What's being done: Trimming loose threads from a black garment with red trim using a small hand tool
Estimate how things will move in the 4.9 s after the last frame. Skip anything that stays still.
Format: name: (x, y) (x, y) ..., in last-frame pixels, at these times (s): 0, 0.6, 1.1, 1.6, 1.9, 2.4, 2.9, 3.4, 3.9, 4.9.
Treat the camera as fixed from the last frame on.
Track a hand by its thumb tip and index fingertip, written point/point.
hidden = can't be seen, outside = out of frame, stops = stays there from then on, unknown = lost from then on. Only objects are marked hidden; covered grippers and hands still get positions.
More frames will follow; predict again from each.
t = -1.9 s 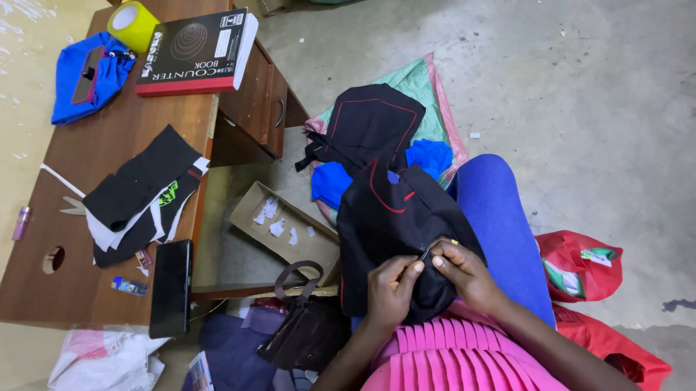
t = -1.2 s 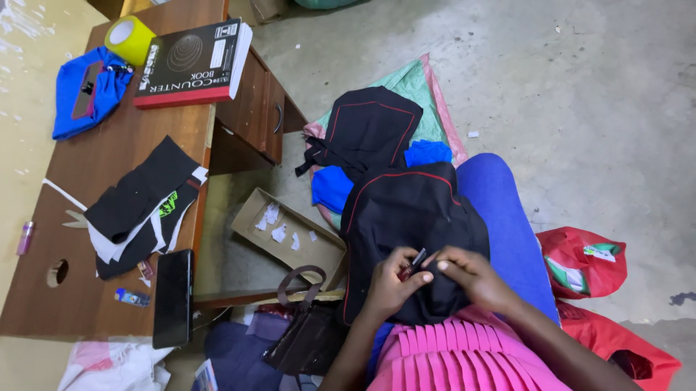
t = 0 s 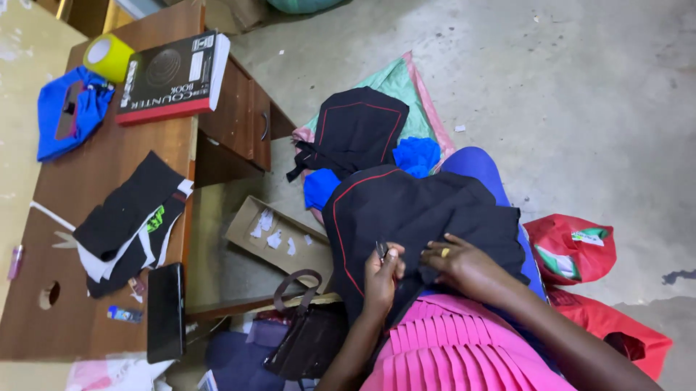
black garment with red trim: (413, 223) (385, 236) (373, 222) (382, 235) (381, 237) (390, 230) (397, 223) (403, 221) (411, 218) (431, 216)
small thread snips: (382, 253) (363, 265) (345, 276) hidden hidden hidden hidden (385, 283) (382, 277) (422, 278)
left hand: (394, 250)/(401, 251) (445, 292)/(416, 247) (346, 274)/(348, 274) (395, 270)/(394, 255) (413, 275)/(405, 282) (411, 273)/(400, 288) (399, 277)/(393, 259) (389, 271)/(389, 276) (386, 287)/(384, 247) (427, 289)/(422, 267)
right hand: (435, 282)/(420, 261) (453, 230)/(423, 226) (461, 215)/(463, 232) (414, 259)/(419, 259) (420, 257)/(420, 250) (408, 272)/(425, 274) (425, 260)/(416, 267) (442, 254)/(425, 262) (442, 257)/(440, 246) (435, 271)/(438, 258)

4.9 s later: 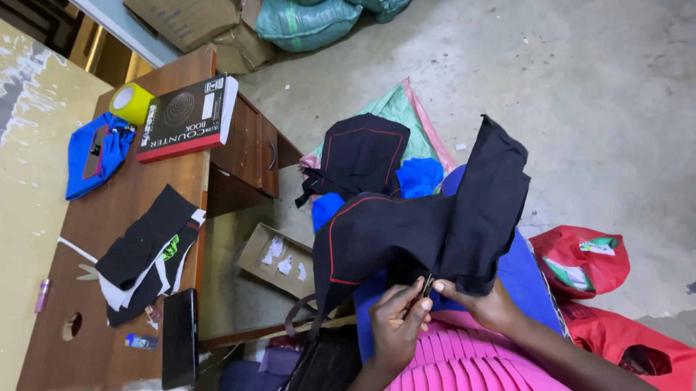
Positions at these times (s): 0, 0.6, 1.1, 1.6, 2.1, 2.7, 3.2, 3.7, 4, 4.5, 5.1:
right hand: (438, 284)/(440, 271) (437, 286)/(450, 286) (437, 286)/(439, 270) (439, 293)/(446, 285) (438, 297)/(438, 287) (436, 299)/(434, 294) (437, 298)/(441, 288) (440, 296)/(437, 280) (438, 297)/(435, 272) (438, 297)/(439, 278) (434, 299)/(442, 298)

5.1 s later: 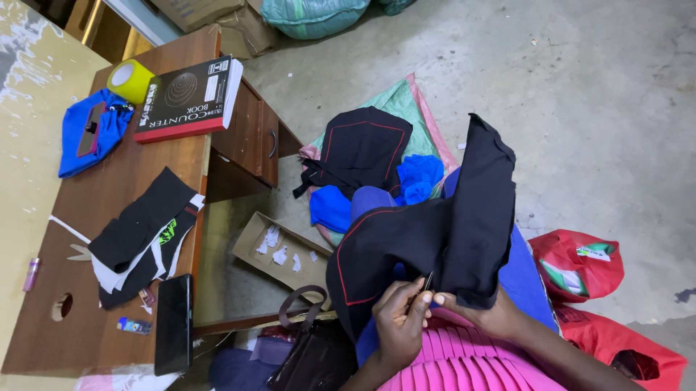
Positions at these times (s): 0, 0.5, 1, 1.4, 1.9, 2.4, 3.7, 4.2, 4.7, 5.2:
black garment with red trim: (433, 232) (427, 239) (417, 240) (409, 239) (400, 240) (399, 237) (411, 239) (409, 239) (416, 238) (416, 240)
small thread snips: (424, 287) (400, 279) (386, 280) (394, 286) (418, 277) (409, 279) stops
left hand: (425, 293)/(425, 282) (420, 278)/(406, 258) (401, 272)/(390, 258) (402, 281)/(401, 265) (423, 289)/(415, 268) (417, 284)/(410, 265) (411, 279)/(408, 266) (416, 286)/(411, 267) (409, 282)/(407, 268) (415, 285)/(411, 270)
right hand: (438, 296)/(445, 296) (437, 300)/(432, 274) (457, 259)/(444, 236) (456, 254)/(438, 240) (465, 245)/(461, 264) (466, 254)/(441, 252) (457, 274)/(449, 258) (477, 259)/(448, 245) (469, 277)/(447, 264) (483, 267)/(447, 259)

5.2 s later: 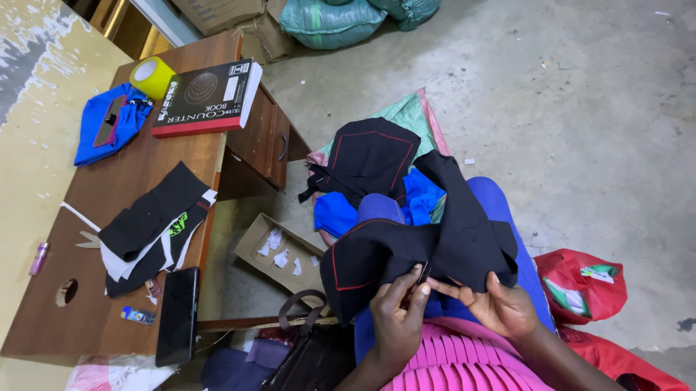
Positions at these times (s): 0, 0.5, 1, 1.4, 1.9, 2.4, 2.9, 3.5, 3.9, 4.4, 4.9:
small thread snips: (421, 277) (418, 277) (424, 276) (428, 278) (426, 277) (427, 278) (419, 277) (428, 279) (423, 276) (421, 275) (410, 268)
left hand: (424, 286)/(420, 272) (418, 286)/(416, 270) (425, 283)/(424, 272) (428, 287)/(427, 273) (429, 287)/(426, 274) (429, 287)/(427, 274) (423, 285)/(419, 272) (428, 289)/(427, 278) (426, 285)/(424, 272) (424, 282)/(424, 271) (412, 276)/(408, 262)
right hand: (491, 273)/(455, 264) (486, 283)/(436, 272) (492, 261)/(450, 256) (507, 257)/(456, 245) (505, 268)/(451, 254) (506, 261)/(460, 243) (491, 282)/(437, 272) (513, 273)/(453, 253) (506, 283)/(441, 267) (492, 297)/(451, 273) (512, 265)/(489, 238)

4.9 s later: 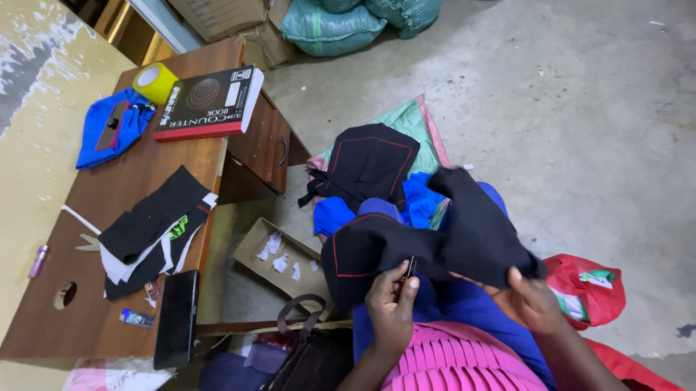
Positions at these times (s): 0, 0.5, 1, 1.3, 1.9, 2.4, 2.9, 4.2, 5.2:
black garment with red trim: (430, 244) (407, 245) (408, 245) (413, 248) (418, 247) (428, 247) (441, 251) stops
small thread snips: (409, 272) (412, 287) (396, 282) (404, 282) (420, 284) (435, 287) (437, 290) stops
left hand: (411, 280)/(408, 266) (442, 293)/(411, 265) (404, 273)/(403, 266) (413, 275)/(414, 268) (410, 299)/(414, 277) (446, 297)/(435, 282) (441, 300)/(436, 288) stops
right hand: (511, 269)/(488, 242) (481, 245)/(468, 248) (502, 233)/(467, 225) (445, 273)/(474, 293) (464, 276)/(452, 257) (468, 282)/(451, 280) (468, 286)/(456, 287) (469, 300)/(476, 268) (475, 295)/(463, 285)

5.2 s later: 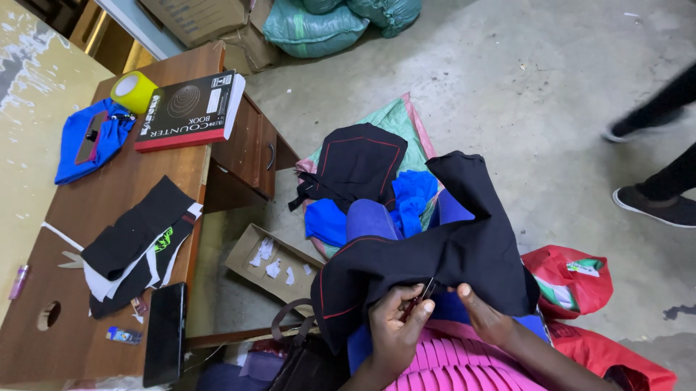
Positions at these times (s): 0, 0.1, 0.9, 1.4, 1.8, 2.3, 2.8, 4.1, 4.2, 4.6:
small thread snips: (424, 293) (425, 292) (421, 290) (420, 288) (418, 287) (418, 282) (423, 289) (418, 285) (419, 284) (409, 279)
left hand: (428, 303)/(424, 293) (428, 303)/(424, 291) (425, 299)/(419, 289) (427, 297)/(420, 286) (422, 294)/(416, 287) (420, 294)/(416, 283) (425, 301)/(421, 288) (425, 295)/(418, 282) (423, 294)/(419, 284) (412, 288)/(408, 277)
right hand: (461, 293)/(450, 284) (462, 291)/(450, 287) (468, 291)/(464, 274) (476, 279)/(454, 270) (460, 296)/(456, 276) (473, 280)/(446, 283) (475, 274)/(442, 262) (463, 294)/(442, 296) (463, 295)/(439, 296) (470, 276)/(437, 263)

